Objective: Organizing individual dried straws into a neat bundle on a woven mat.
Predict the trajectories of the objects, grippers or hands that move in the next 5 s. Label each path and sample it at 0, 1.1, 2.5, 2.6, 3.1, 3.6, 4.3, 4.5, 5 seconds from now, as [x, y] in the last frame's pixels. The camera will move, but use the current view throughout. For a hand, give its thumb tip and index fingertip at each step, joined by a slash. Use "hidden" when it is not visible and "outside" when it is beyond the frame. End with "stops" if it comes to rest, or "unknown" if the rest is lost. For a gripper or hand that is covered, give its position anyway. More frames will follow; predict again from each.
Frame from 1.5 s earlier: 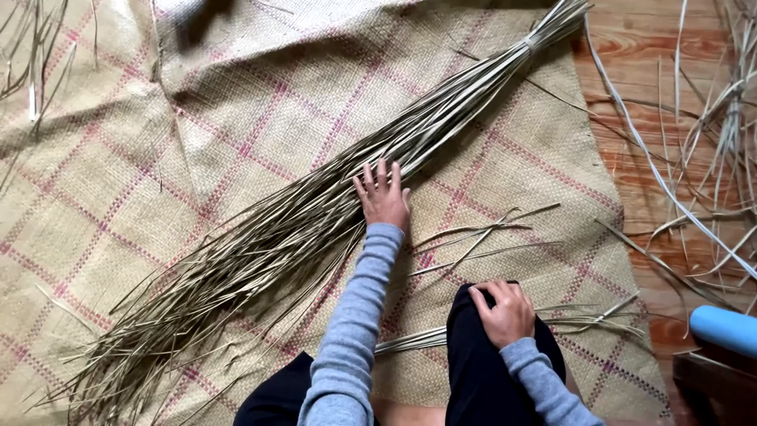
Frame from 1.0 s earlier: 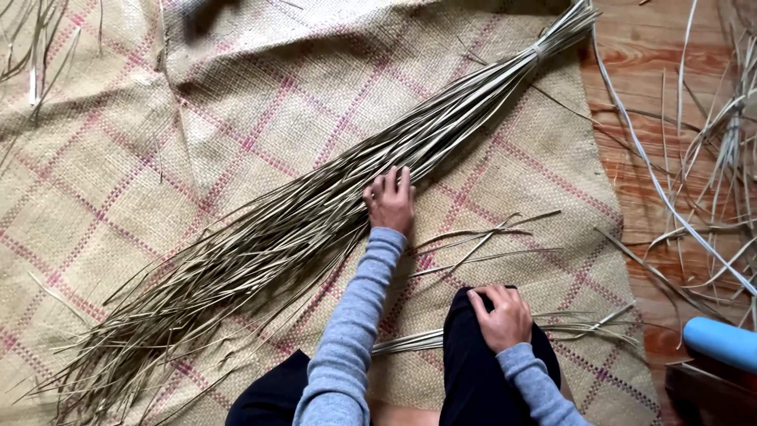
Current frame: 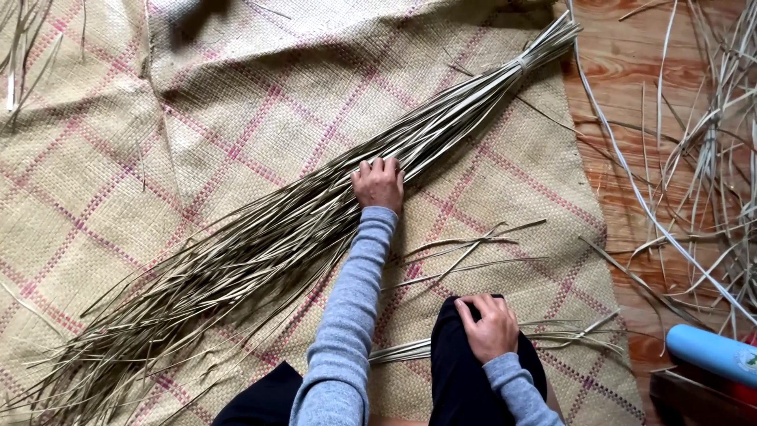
large tied bundle of dried straws: [329, 208] [327, 212] [320, 215] [320, 216] [324, 218] [322, 221] [313, 213] stops
left hand: [397, 169]/[387, 162] [402, 203]/[381, 175] [368, 196]/[369, 181] [373, 199]/[371, 184] [393, 215]/[379, 190] [409, 233]/[392, 207] [353, 223]/[328, 196] [351, 221]/[332, 200] [340, 204]/[339, 198]

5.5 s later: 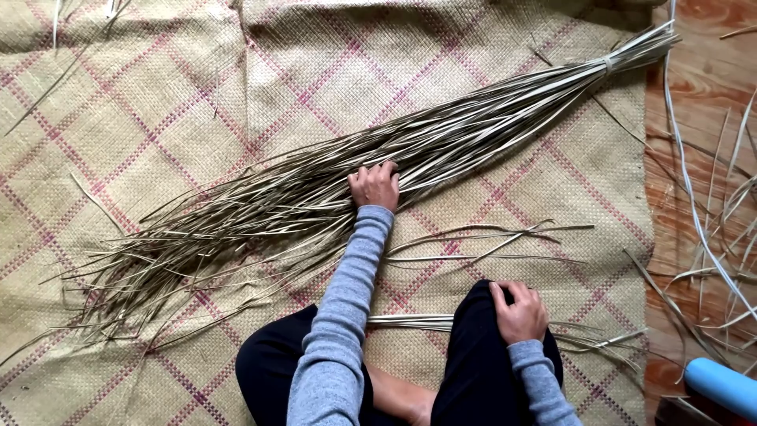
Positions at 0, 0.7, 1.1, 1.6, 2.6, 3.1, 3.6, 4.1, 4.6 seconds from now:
large tied bundle of dried straws: [362, 178] [359, 176] [362, 176] [367, 175] [371, 173] stops
left hand: [394, 176]/[390, 167] [394, 166]/[392, 167] [401, 168]/[401, 165] [433, 158]/[424, 155] [442, 156]/[440, 159] [439, 160]/[447, 155] [448, 160]/[442, 157] [452, 156]/[456, 159] [454, 169]/[453, 163]

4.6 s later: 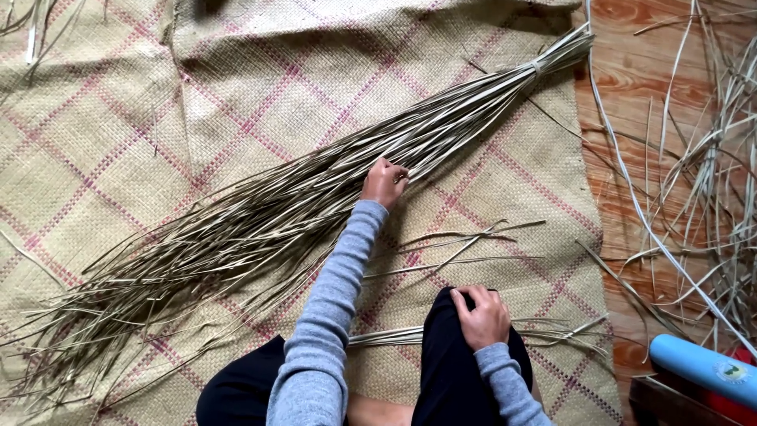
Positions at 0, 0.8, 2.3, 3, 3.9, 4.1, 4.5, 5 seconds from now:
left hand: [406, 179]/[404, 173] [392, 177]/[398, 166] [393, 181]/[382, 164] [378, 187]/[378, 179] [354, 261]/[347, 241] stops
right hand: [453, 294]/[460, 295] [455, 295]/[463, 297] [458, 295]/[464, 296] [458, 294]/[464, 293] [406, 171]/[410, 175] [408, 171]/[411, 176] [406, 172]/[409, 174] [399, 180]/[405, 176]

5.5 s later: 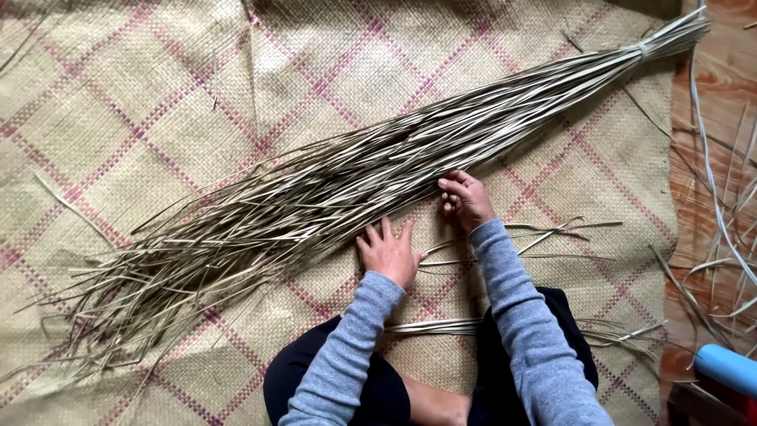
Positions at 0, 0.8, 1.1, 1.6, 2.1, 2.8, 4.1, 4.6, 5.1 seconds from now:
large tied bundle of dried straws: [381, 180] [366, 173] [363, 169] [372, 176] [381, 176] [370, 177] [375, 189] [369, 202] [370, 203]
left hand: [421, 255]/[407, 224] [414, 205]/[411, 196] [431, 232]/[428, 225] [423, 243]/[415, 232] [419, 235]/[410, 229] [383, 227]/[373, 192] [401, 234]/[375, 192] stops
right hand: [441, 181]/[443, 176] [433, 190]/[437, 192] [433, 187]/[441, 202] [397, 166]/[396, 166] [393, 196]/[384, 177] [380, 176]/[375, 144] [400, 134]/[400, 120] [387, 196]/[383, 169] [389, 193]/[386, 176]

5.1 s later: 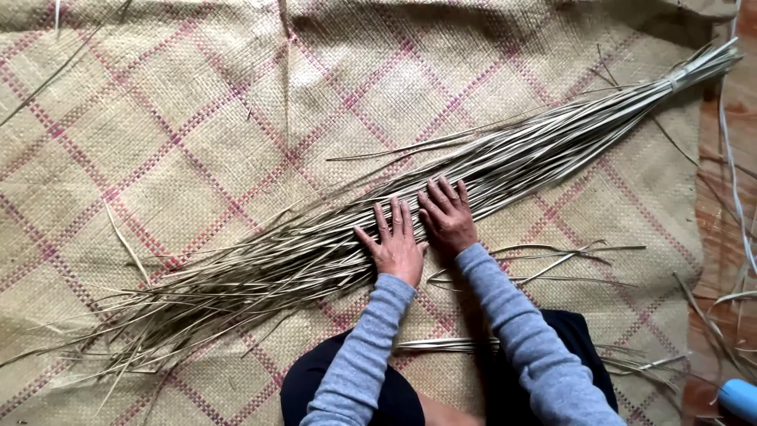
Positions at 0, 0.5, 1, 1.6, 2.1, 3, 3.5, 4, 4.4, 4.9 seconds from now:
large tied bundle of dried straws: [396, 219] [395, 219] [396, 218] [398, 217] [398, 217] [398, 218] [399, 217] [400, 214] [403, 212] [410, 206]
right hand: [417, 210]/[415, 193] [418, 207]/[418, 196] [424, 195]/[430, 166] [423, 220]/[432, 183] [422, 208]/[432, 176] [423, 207]/[428, 180] [427, 196]/[429, 185] [414, 184]/[419, 183] [409, 185]/[414, 184] [416, 193]/[421, 191]

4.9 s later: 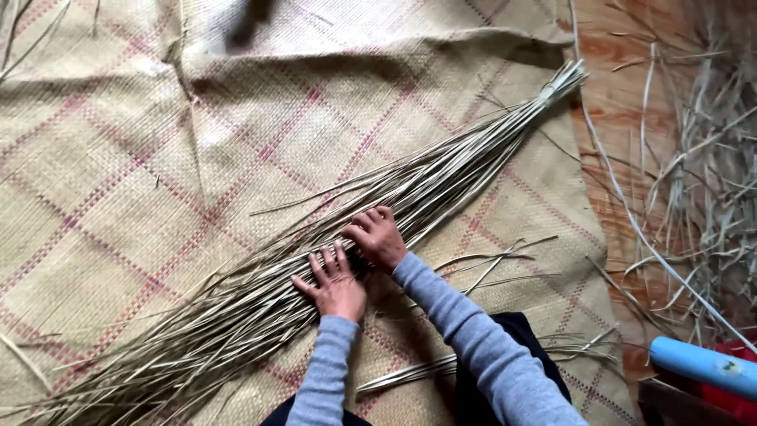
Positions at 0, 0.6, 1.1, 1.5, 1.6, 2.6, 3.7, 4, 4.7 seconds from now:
left hand: [356, 277]/[336, 244] [367, 280]/[338, 242] [369, 280]/[340, 241] [371, 279]/[341, 240] [370, 279]/[341, 240] [367, 281]/[341, 241] [368, 278]/[341, 239] [373, 275]/[342, 238] [375, 274]/[343, 239]
right hand: [343, 233]/[347, 230] [445, 191]/[442, 179] [453, 197]/[449, 185] [461, 191]/[454, 168] [461, 191]/[452, 174] [456, 208]/[450, 191] [451, 186]/[475, 178] [448, 190]/[444, 180] [440, 178]/[448, 165]

